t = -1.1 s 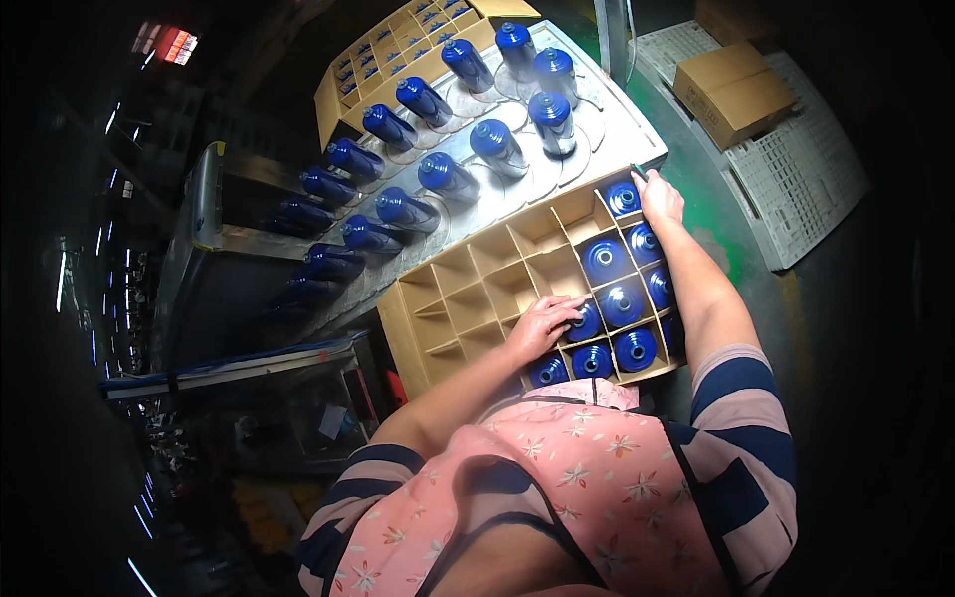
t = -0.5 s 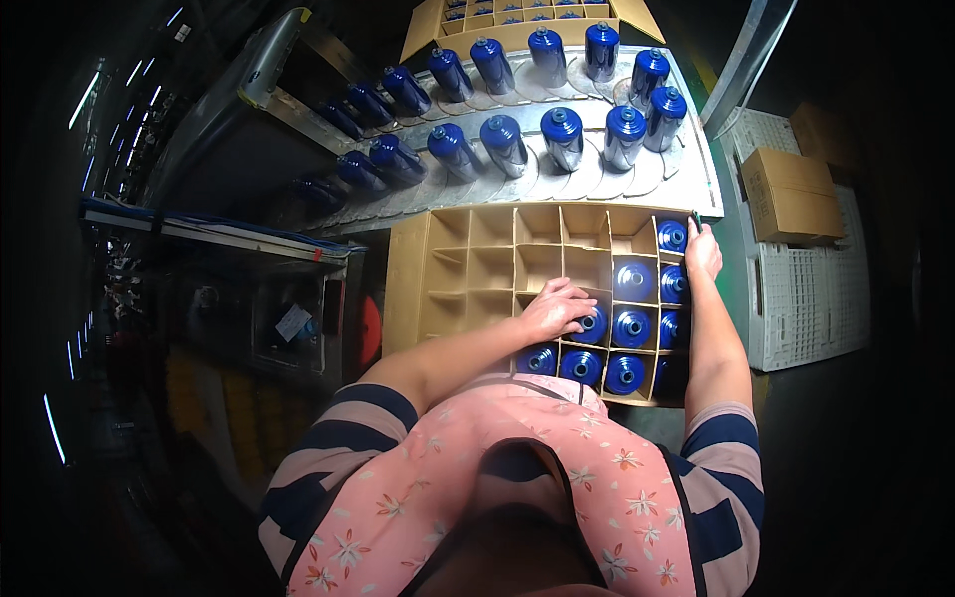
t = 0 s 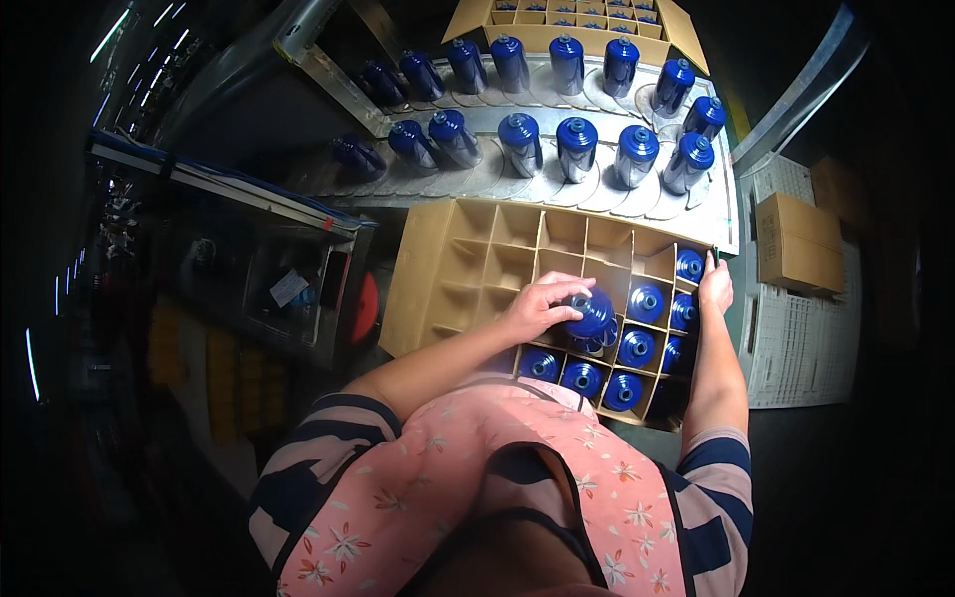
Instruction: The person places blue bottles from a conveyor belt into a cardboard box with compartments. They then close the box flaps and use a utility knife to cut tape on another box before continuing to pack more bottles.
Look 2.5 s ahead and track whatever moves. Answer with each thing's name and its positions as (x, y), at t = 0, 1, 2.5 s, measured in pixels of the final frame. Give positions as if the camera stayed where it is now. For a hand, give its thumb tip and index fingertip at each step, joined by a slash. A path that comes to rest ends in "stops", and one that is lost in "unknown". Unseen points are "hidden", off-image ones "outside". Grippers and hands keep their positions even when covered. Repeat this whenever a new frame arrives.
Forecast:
blue bottle: (589, 315) (346, 139) (422, 117)
left hand: (574, 318)/(588, 296) (334, 136)/(328, 133) (639, 295)/(655, 284)

